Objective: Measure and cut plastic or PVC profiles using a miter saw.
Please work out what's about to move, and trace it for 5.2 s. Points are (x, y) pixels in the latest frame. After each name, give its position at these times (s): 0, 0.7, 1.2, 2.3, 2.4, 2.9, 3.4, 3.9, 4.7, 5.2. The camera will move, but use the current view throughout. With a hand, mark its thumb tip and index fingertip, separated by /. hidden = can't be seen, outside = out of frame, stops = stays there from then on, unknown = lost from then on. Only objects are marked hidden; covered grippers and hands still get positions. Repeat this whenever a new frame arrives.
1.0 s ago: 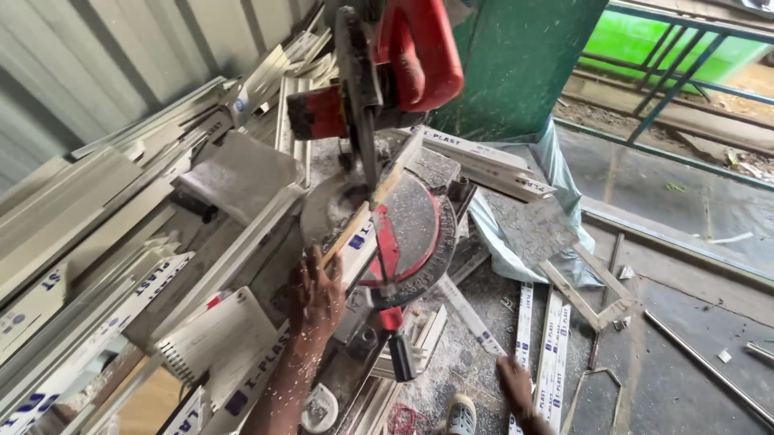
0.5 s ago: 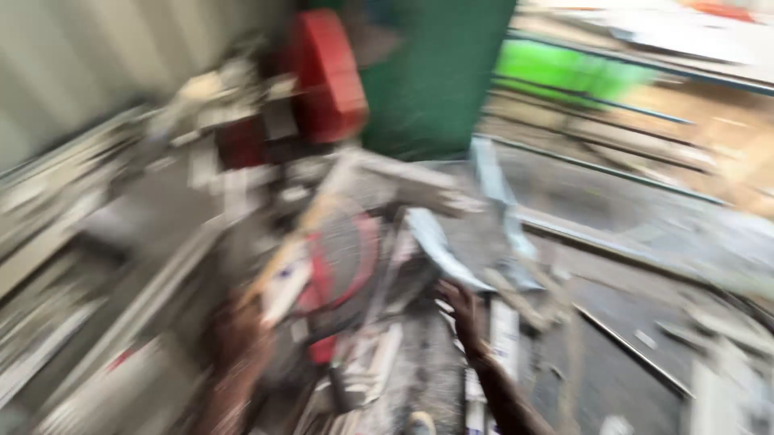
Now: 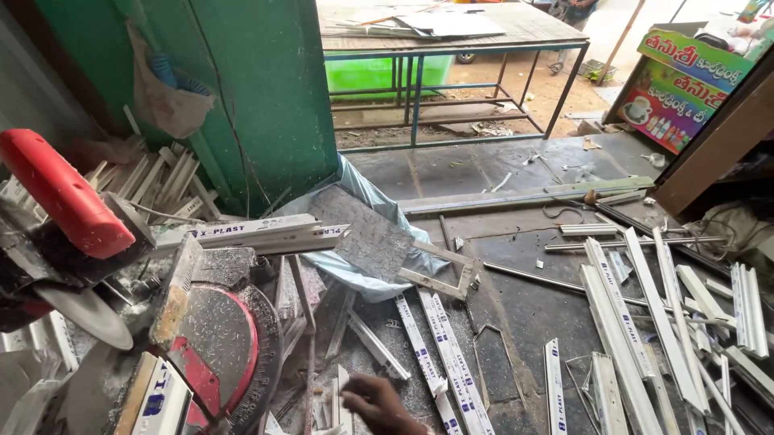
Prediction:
miter saw head with red handle: (60, 230) (42, 249) (83, 288) (120, 317) (117, 320) (136, 324) (91, 294) (64, 217) stops
white I-PLAST PVC profile: (148, 417) outside outside outside outside outside outside outside (228, 425) (243, 393)
white I-PLAST PVC profile: (236, 231) (236, 231) (236, 231) (236, 231) (236, 231) (236, 231) (236, 231) (236, 231) (310, 232) (238, 299)
left hand: (181, 415)/(173, 382) outside/(128, 432) outside outside outside outside outside/(121, 434) outside outside outside
right hand: (344, 396)/(342, 399) (15, 165)/(15, 164) (82, 228)/(77, 214) (155, 277)/(139, 258) (153, 279)/(138, 261) (181, 301)/(169, 277) (44, 240)/(50, 252) (208, 170)/(209, 160) (361, 239)/(363, 221) (275, 251)/(244, 244)

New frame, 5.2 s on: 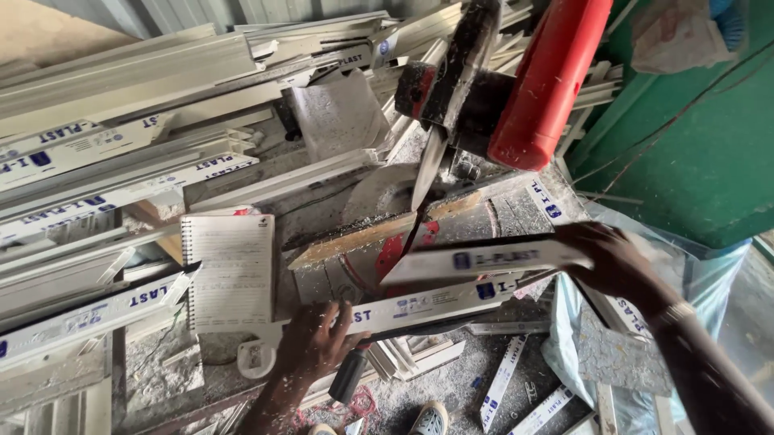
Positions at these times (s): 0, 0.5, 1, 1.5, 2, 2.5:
white I-PLAST PVC profile: (405, 309) (395, 293) (401, 285) stops
white I-PLAST PVC profile: (486, 260) (404, 261) (412, 253) (402, 255) (397, 256) (395, 255)
left hand: (362, 339)/(350, 311) (388, 307)/(365, 301) (294, 323)/(269, 303) (292, 318)/(272, 297) (283, 321)/(274, 303) (285, 321)/(276, 305)
right hand: (561, 270)/(552, 233) (489, 239)/(479, 217) (542, 257)/(548, 237) (532, 252)/(535, 234) (532, 248)/(530, 233) (530, 244)/(526, 230)

